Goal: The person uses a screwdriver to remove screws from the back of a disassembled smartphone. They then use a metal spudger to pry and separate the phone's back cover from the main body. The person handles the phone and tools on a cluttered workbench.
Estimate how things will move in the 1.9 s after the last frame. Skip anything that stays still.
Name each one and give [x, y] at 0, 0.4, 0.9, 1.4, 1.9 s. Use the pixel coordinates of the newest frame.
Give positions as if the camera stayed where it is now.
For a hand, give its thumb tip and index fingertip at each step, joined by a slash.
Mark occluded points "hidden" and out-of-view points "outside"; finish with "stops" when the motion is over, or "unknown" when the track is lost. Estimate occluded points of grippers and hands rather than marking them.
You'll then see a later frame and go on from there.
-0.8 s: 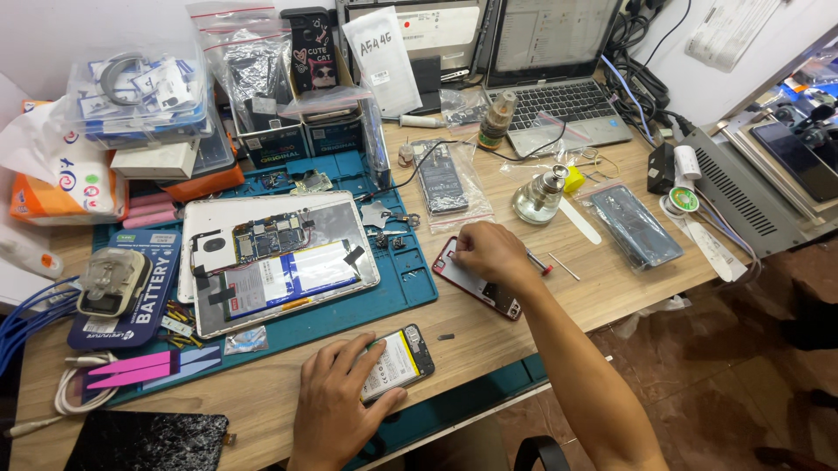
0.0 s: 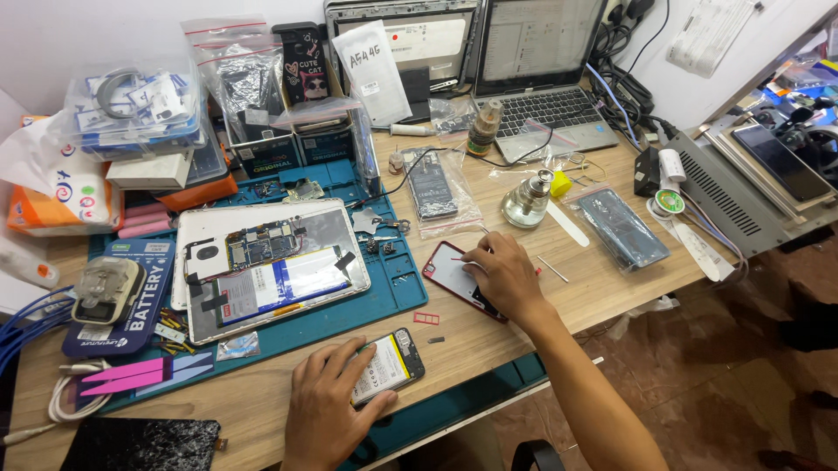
left hand: [392, 394]/[372, 346] [391, 394]/[372, 345] [390, 394]/[371, 346] [391, 393]/[373, 345] [382, 376]/[358, 338]
right hand: [466, 266]/[466, 259] [461, 255]/[466, 254] [524, 273]/[514, 272] [505, 275]/[511, 276] [509, 284]/[512, 288]

